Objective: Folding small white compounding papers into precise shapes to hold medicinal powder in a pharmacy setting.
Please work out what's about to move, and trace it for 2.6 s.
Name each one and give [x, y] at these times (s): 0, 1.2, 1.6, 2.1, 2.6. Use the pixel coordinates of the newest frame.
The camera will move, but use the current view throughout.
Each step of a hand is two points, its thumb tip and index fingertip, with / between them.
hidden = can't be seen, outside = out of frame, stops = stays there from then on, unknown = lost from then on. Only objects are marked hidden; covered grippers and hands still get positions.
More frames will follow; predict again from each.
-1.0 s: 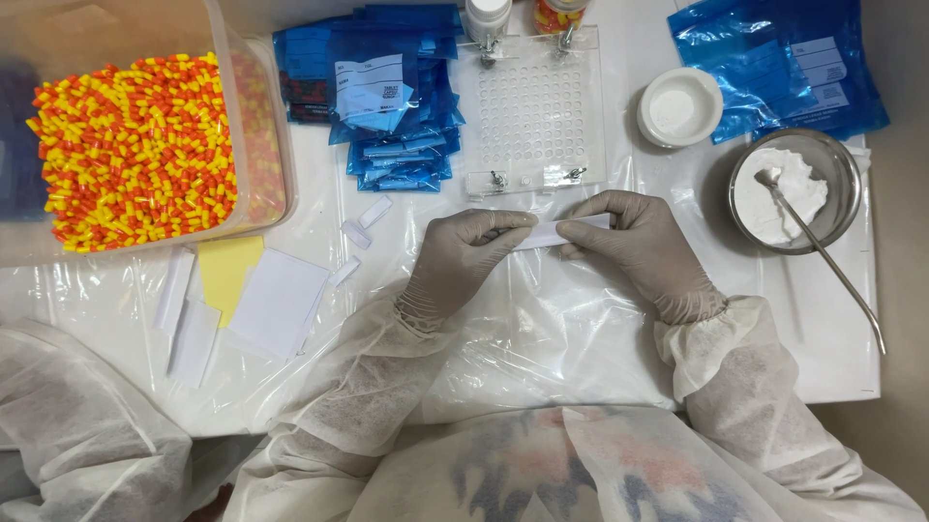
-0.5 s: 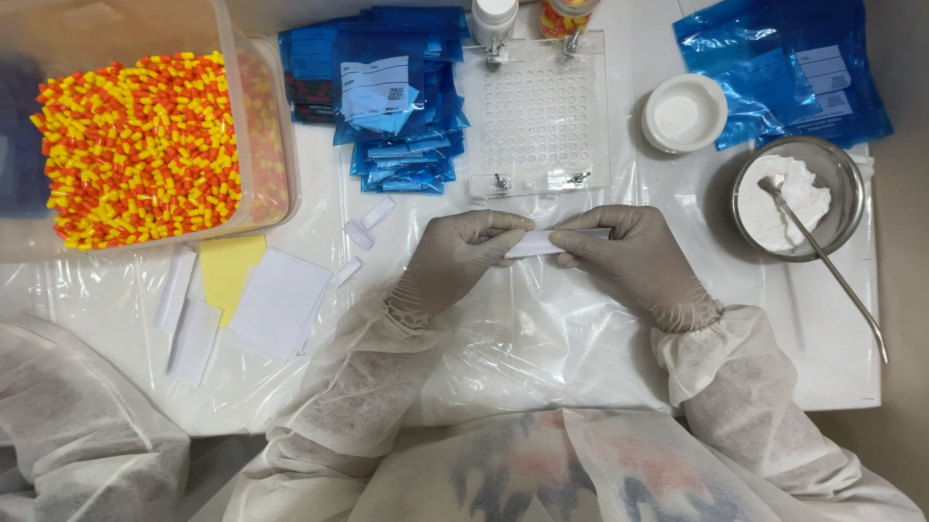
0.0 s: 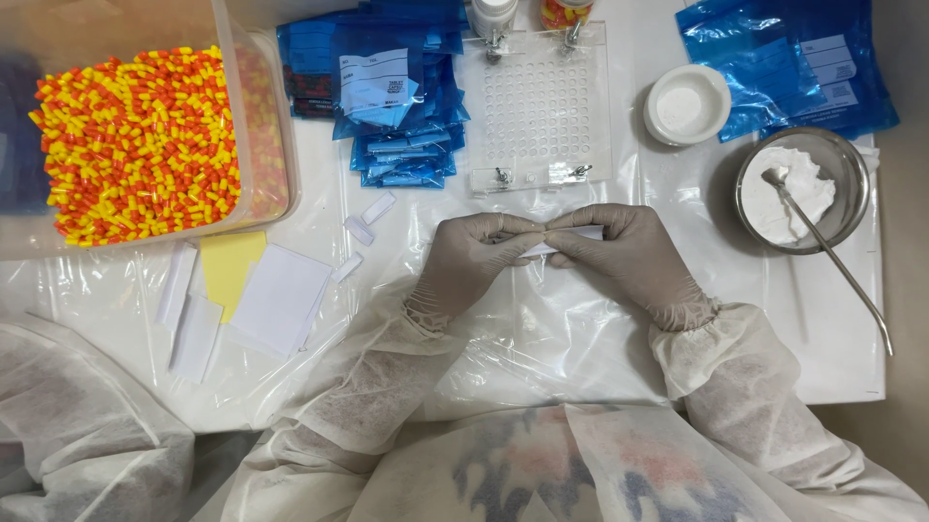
left hand: [543, 237]/[543, 225] [550, 245]/[542, 211] [543, 251]/[548, 220] [532, 255]/[551, 220] [532, 239]/[538, 223]
right hand: [543, 240]/[545, 230] [549, 245]/[548, 237] [555, 244]/[551, 236] [563, 243]/[556, 235] [577, 231]/[562, 231]

